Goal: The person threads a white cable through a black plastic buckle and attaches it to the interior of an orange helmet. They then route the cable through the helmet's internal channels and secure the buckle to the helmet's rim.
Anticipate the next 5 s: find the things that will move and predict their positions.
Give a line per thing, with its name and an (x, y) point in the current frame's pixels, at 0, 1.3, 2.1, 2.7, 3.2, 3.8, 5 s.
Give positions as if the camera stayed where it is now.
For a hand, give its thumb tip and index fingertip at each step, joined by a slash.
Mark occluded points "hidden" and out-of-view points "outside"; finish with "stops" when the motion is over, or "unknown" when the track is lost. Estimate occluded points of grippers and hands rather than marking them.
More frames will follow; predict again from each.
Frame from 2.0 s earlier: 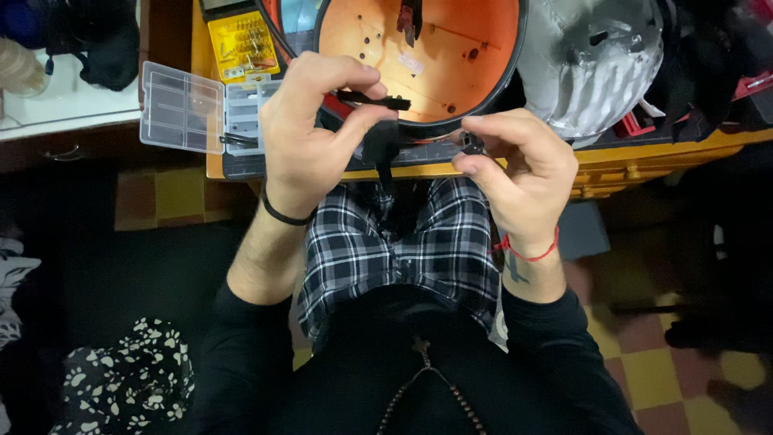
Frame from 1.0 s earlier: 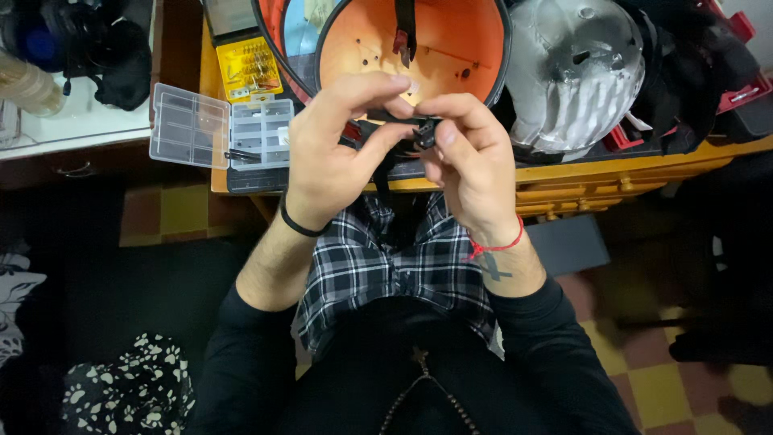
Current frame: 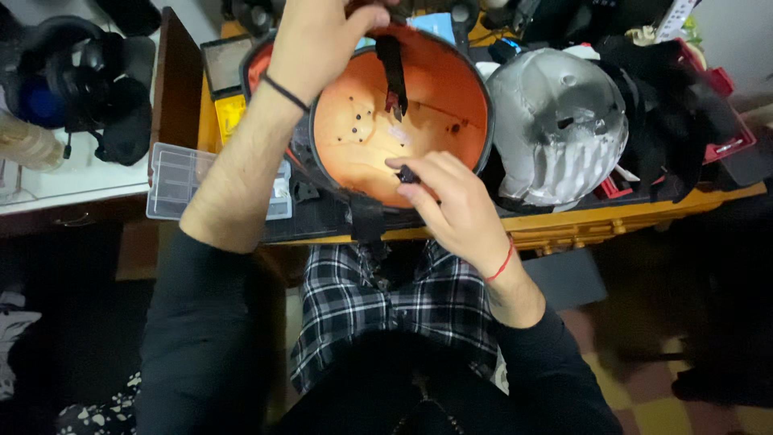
orange helmet shell: (380, 118) (361, 183) (362, 182) (361, 188) stops
black plastic buckle with white cable: (407, 175) (441, 174) stops
slim black plastic slider bracket: (385, 17) (385, 139) (385, 137) (377, 143) (366, 150) (360, 144) (367, 145)
left hand: (391, 12)/outside (378, 131)/(382, 136) (380, 134)/(385, 128) (377, 147)/(378, 100) (361, 146)/(377, 109) (369, 154)/(359, 139) (368, 154)/(363, 139)
right hand: (402, 187)/(394, 164) (425, 184)/(436, 171) (426, 182)/(432, 170) (430, 179)/(435, 175) (428, 180)/(441, 178) (430, 175)/(444, 182) (427, 178)/(448, 185)

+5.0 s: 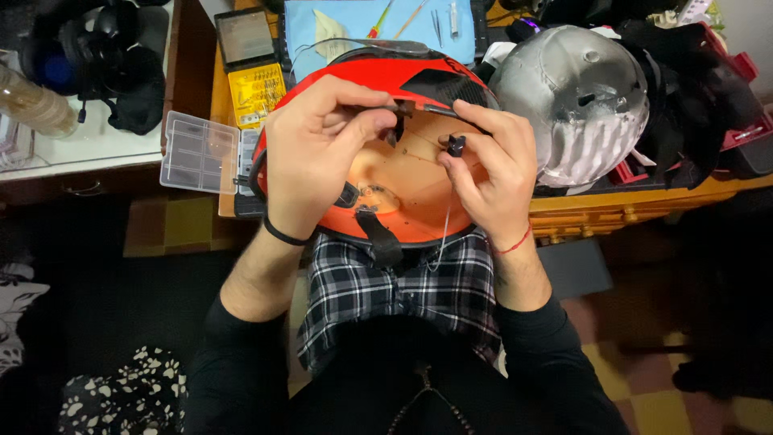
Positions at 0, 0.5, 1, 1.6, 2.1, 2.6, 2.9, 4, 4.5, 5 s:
black plastic buckle with white cable: (455, 145) (455, 147) (454, 148) (454, 149) (453, 148) (454, 145) (440, 147) (397, 116) (378, 104) (352, 110)
slim black plastic slider bracket: (386, 108) (395, 113) (398, 114) (404, 108) (414, 103) (416, 107) (417, 99) (415, 101) (402, 93) (419, 99)
left hand: (386, 117)/(382, 101) (393, 119)/(383, 127) (397, 115)/(394, 117) (402, 108)/(407, 104) (411, 96)/(412, 95) (388, 98)/(410, 99) (377, 98)/(407, 92) (391, 111)/(398, 98) (367, 99)/(381, 88) (339, 111)/(356, 95)
right hand: (444, 147)/(464, 156) (443, 148)/(459, 153) (442, 149)/(460, 154) (442, 149)/(456, 154) (441, 148)/(455, 152) (443, 148)/(456, 148) (425, 147)/(434, 139) (386, 119)/(411, 128) (412, 94)/(406, 87) (417, 93)/(415, 92)

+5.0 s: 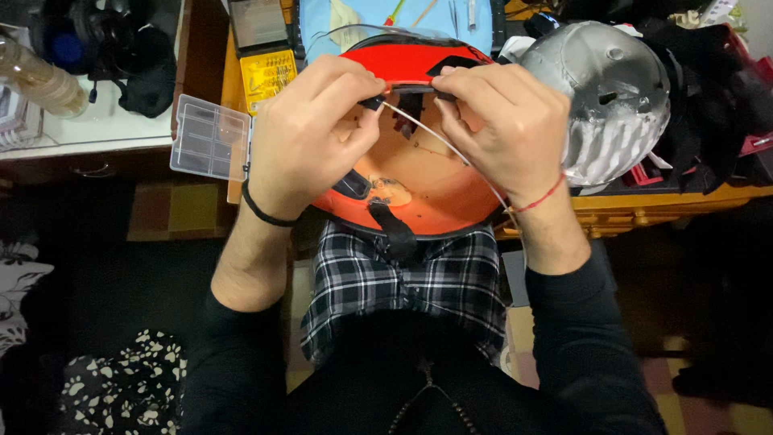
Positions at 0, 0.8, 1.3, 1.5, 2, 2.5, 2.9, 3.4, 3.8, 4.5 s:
black plastic buckle with white cable: (373, 101) (382, 102) (376, 104) (377, 104) (380, 105) (377, 94) (373, 96) (385, 92) (391, 92) (404, 92)
slim black plastic slider bracket: (442, 93) hidden hidden hidden hidden (449, 88) (446, 89) (449, 92) (440, 91) (462, 94)
left hand: (360, 102)/(379, 86) (362, 96)/(389, 84) (360, 98)/(379, 89) (358, 97)/(381, 87) (359, 99)/(386, 88) (357, 90)/(382, 79) (354, 93)/(379, 81) (363, 81)/(388, 77) (367, 85)/(394, 79) (389, 76)/(401, 79)
right hand: (440, 87)/(438, 85) (426, 85)/(446, 87) (422, 80)/(439, 86) (418, 85)/(442, 86) (419, 75)/(438, 86) (436, 80)/(445, 77) (432, 83)/(451, 87) (433, 84)/(451, 87) (425, 82)/(442, 86) (432, 86)/(447, 79)

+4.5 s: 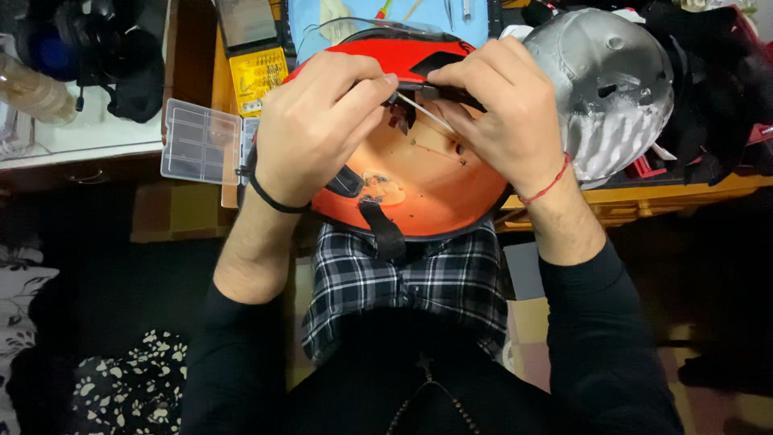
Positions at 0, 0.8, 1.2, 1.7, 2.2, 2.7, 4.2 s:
slim black plastic slider bracket: (452, 94) (451, 96) (444, 99) (438, 100) (460, 102) (463, 101) (495, 105)
left hand: (373, 79)/(386, 82) (374, 84)/(383, 86) (375, 84)/(386, 90) (375, 89)/(380, 94) (368, 93)/(378, 98) (362, 92)/(385, 87) (382, 93)/(387, 76)
right hand: (420, 87)/(436, 79) (415, 88)/(447, 85) (442, 87)/(445, 100) (432, 91)/(441, 95) (436, 92)/(450, 90) (439, 93)/(451, 88) (454, 93)/(482, 100)

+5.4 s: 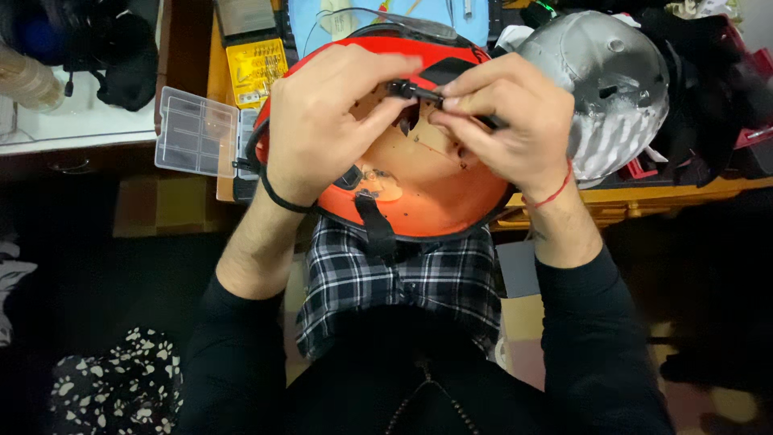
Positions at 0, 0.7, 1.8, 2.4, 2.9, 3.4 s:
black plastic buckle with white cable: (402, 88) (395, 88) (423, 81) hidden hidden (420, 66)
slim black plastic slider bracket: (465, 108) (452, 104) (465, 95) (463, 90) (461, 90) (463, 80)
left hand: (405, 89)/(412, 67) (401, 95)/(392, 81) (408, 71)/(426, 64) (408, 68)/(425, 68) (419, 67)/(439, 59) (413, 71)/(438, 34)
right hand: (431, 109)/(455, 110) (420, 116)/(441, 84) (445, 97)/(462, 95) (441, 92)/(447, 75) (434, 92)/(447, 74) (453, 77)/(458, 72)

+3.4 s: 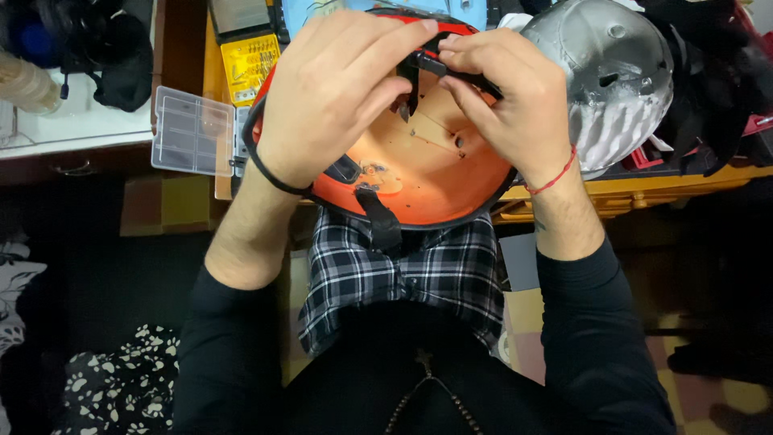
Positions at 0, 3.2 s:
right hand: (446, 71)/(450, 65) (463, 143)/(464, 152)

